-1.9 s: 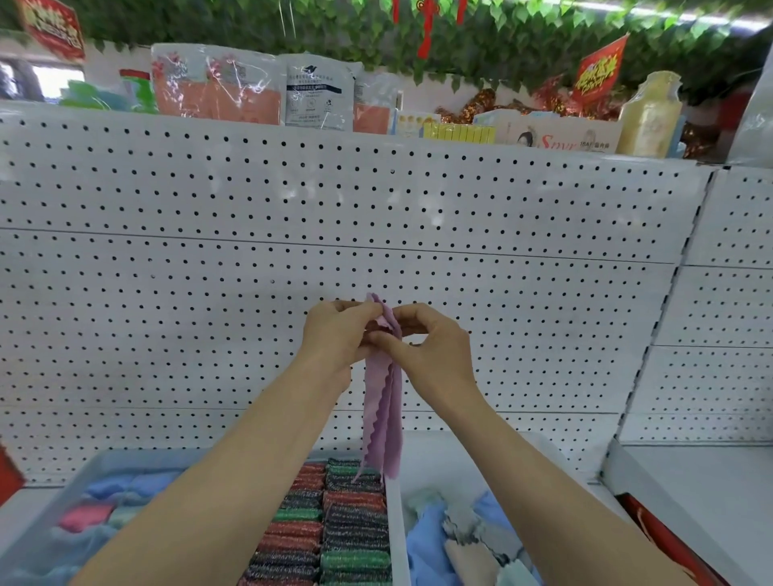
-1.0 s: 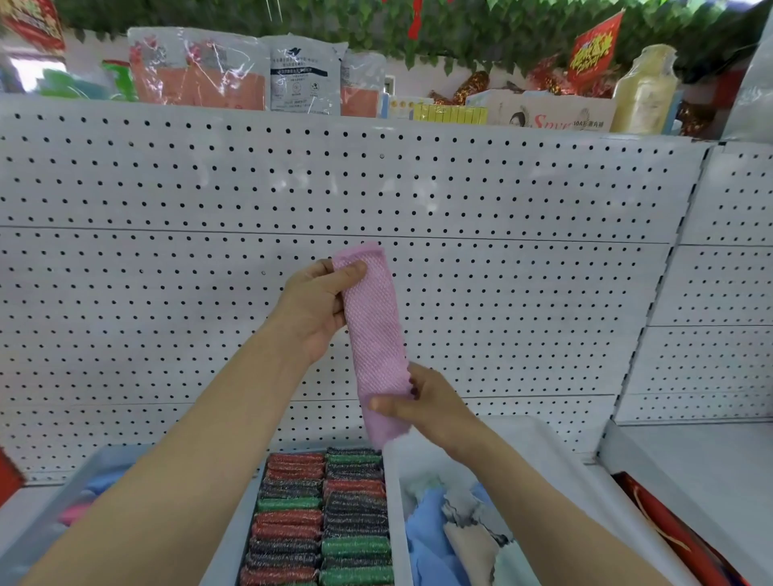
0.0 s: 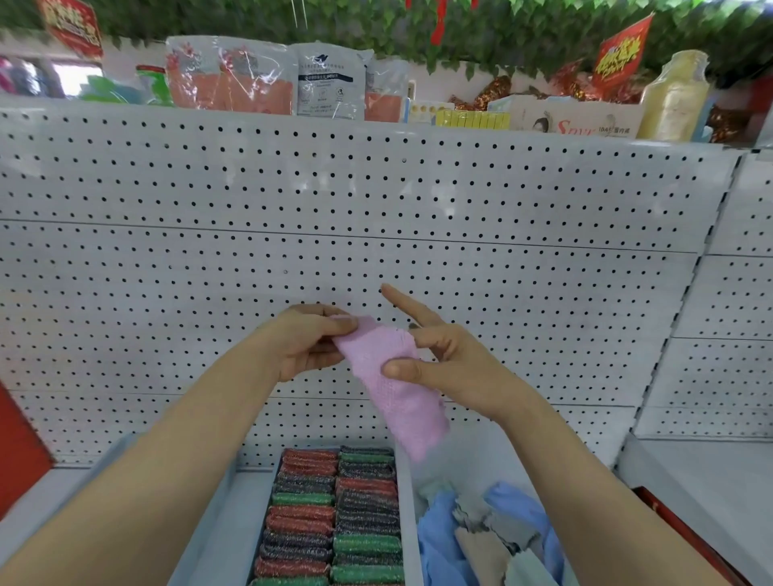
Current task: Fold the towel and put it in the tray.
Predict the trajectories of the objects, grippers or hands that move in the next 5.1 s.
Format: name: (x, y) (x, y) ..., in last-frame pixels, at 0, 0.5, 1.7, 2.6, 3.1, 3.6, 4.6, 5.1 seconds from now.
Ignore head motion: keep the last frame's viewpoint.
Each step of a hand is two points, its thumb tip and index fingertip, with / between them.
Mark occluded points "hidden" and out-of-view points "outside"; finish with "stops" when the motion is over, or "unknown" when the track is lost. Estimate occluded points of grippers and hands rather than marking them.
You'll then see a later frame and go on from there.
lilac-pink towel: (394, 381) (409, 347) (339, 374) (351, 346) (219, 396) (163, 471) (172, 493) (187, 496)
left hand: (357, 327)/(357, 325) (392, 318)/(403, 327) (332, 360)/(339, 350) (339, 331)/(347, 331) (209, 397)/(210, 367) (72, 509)/(83, 494) (69, 508)/(79, 491) (309, 468)/(303, 440)
right hand: (385, 366)/(374, 353) (400, 305)/(396, 304) (345, 358)/(346, 355) (355, 341)/(355, 330) (221, 400)/(222, 399) (162, 483)/(161, 478) (169, 496)/(179, 489) (382, 427)/(388, 421)

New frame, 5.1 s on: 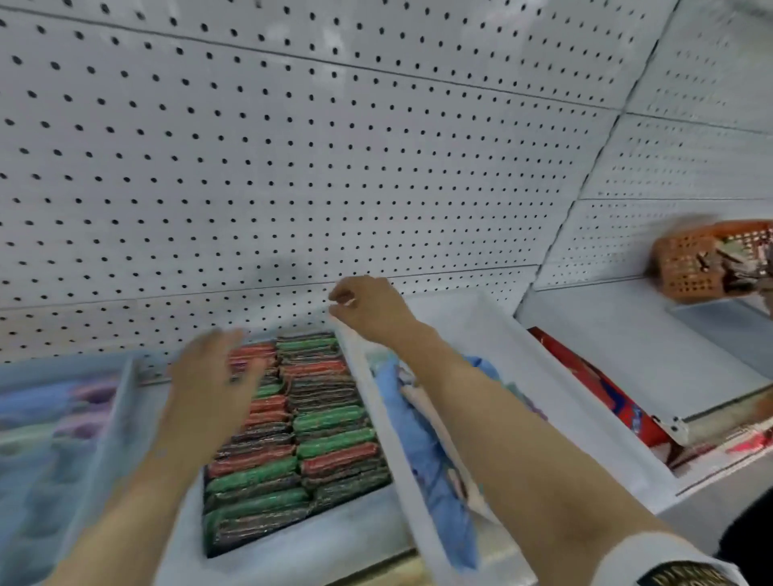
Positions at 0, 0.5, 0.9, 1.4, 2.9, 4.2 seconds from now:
beige towel: (449, 453) (494, 464) (521, 428) (489, 321) (537, 303) (465, 276)
left hand: (254, 363)/(237, 336) (377, 403)/(392, 373) (432, 371)/(407, 327) (420, 266)/(418, 238) (424, 213)/(381, 245) (340, 162)/(335, 166)
right hand: (330, 309)/(333, 302) (430, 409)/(453, 396) (438, 360)/(448, 354) (432, 260)/(440, 245) (442, 183)/(447, 175) (441, 178)/(447, 156)

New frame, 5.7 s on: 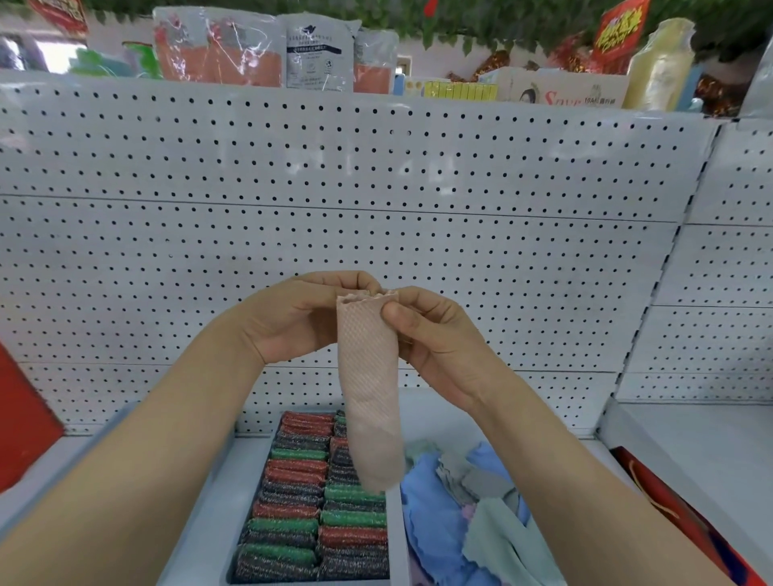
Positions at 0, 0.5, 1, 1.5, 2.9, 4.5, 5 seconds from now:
beige towel: (371, 389) (387, 384) (371, 387) (352, 324) (354, 323) (352, 374) (360, 390)
left hand: (379, 304)/(382, 303) (401, 302)/(391, 303) (387, 288)/(378, 286) (359, 251)/(354, 251) (333, 219)/(341, 217) (352, 281)/(352, 279) (330, 331)/(342, 332)
right hand: (384, 312)/(373, 305) (388, 306)/(387, 294) (379, 339)/(383, 317) (408, 377)/(411, 354) (371, 374)/(393, 355) (350, 383)/(340, 379) (336, 371)/(323, 349)

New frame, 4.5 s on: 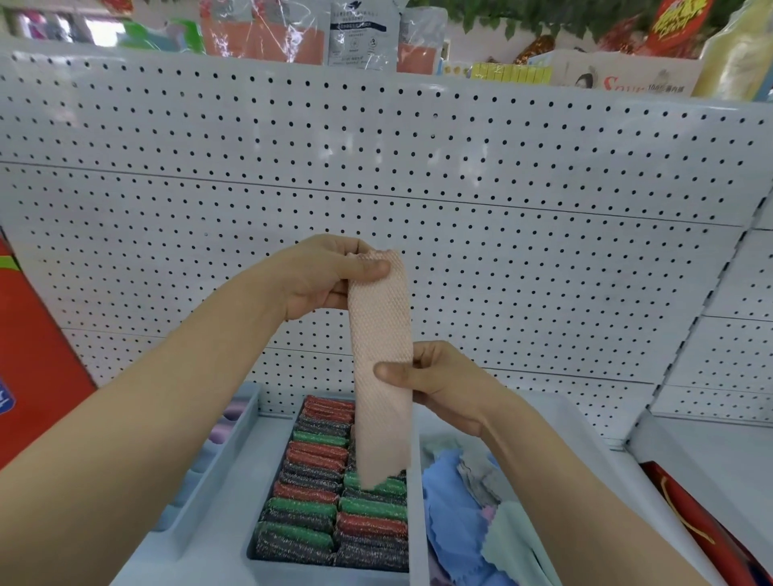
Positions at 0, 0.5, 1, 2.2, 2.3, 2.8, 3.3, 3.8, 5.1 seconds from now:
beige towel: (382, 366) (390, 383) (410, 328) (361, 347) (361, 350) (370, 346) (387, 317) (308, 310) (121, 445)
left hand: (388, 270)/(387, 268) (361, 320)/(372, 321) (373, 284)/(397, 309) (352, 338)/(360, 323) (343, 336)/(351, 320) (356, 323)/(358, 305) (367, 308)/(367, 295) (291, 302)/(287, 291) (113, 426)/(121, 411)
right hand: (380, 375)/(369, 370) (370, 363)/(357, 338) (396, 289)/(401, 283) (360, 334)/(366, 326) (361, 332)/(363, 332) (372, 321)/(373, 324) (385, 304)/(379, 301) (311, 293)/(302, 290) (110, 442)/(113, 435)

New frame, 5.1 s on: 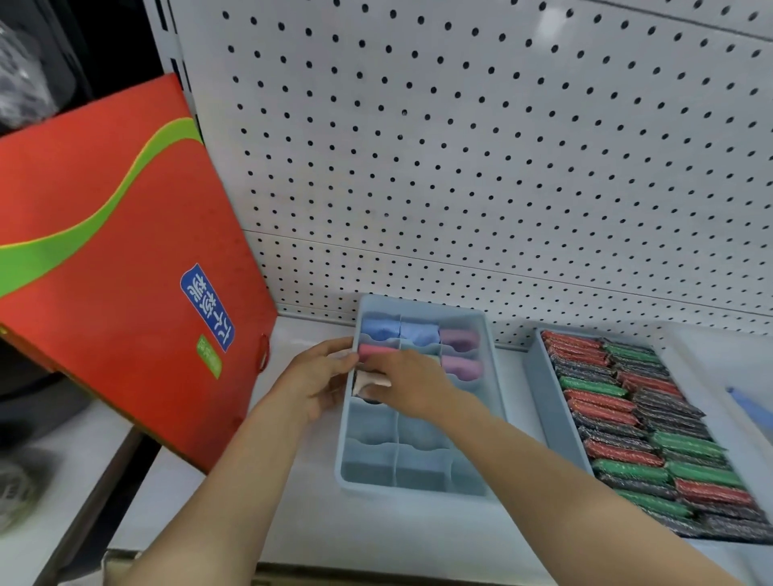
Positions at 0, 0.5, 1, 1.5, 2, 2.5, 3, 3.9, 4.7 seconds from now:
left hand: (358, 362)/(366, 346) (357, 364)/(367, 352) (604, 362)/(591, 328) (754, 455)/(757, 449) outside outside outside outside outside
right hand: (365, 382)/(356, 371) (360, 382)/(359, 375) (700, 335)/(684, 323) outside outside outside outside outside outside

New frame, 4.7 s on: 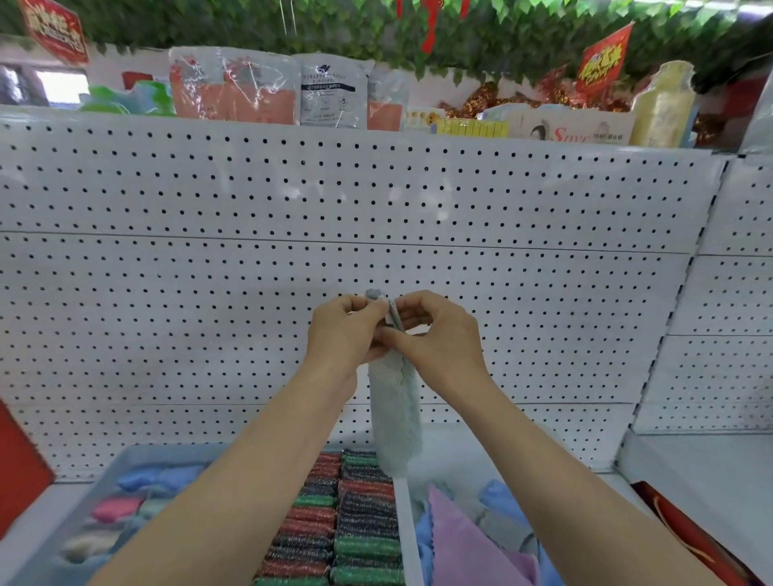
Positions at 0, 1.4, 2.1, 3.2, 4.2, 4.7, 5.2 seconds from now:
pale green towel: (395, 393) (364, 399) (366, 360) (199, 399) (235, 381) (74, 445) (45, 527)
left hand: (385, 303)/(384, 311) (358, 309)/(356, 308) (354, 329)/(376, 361) (291, 382)/(293, 351) (286, 345)/(299, 354) (161, 431)/(164, 402) (74, 531)/(86, 508)
right hand: (379, 329)/(389, 314) (368, 413)/(359, 403) (379, 311)/(378, 312) (304, 373)/(304, 361) (314, 356)/(308, 350) (177, 452)/(182, 442) (133, 535)/(140, 516)

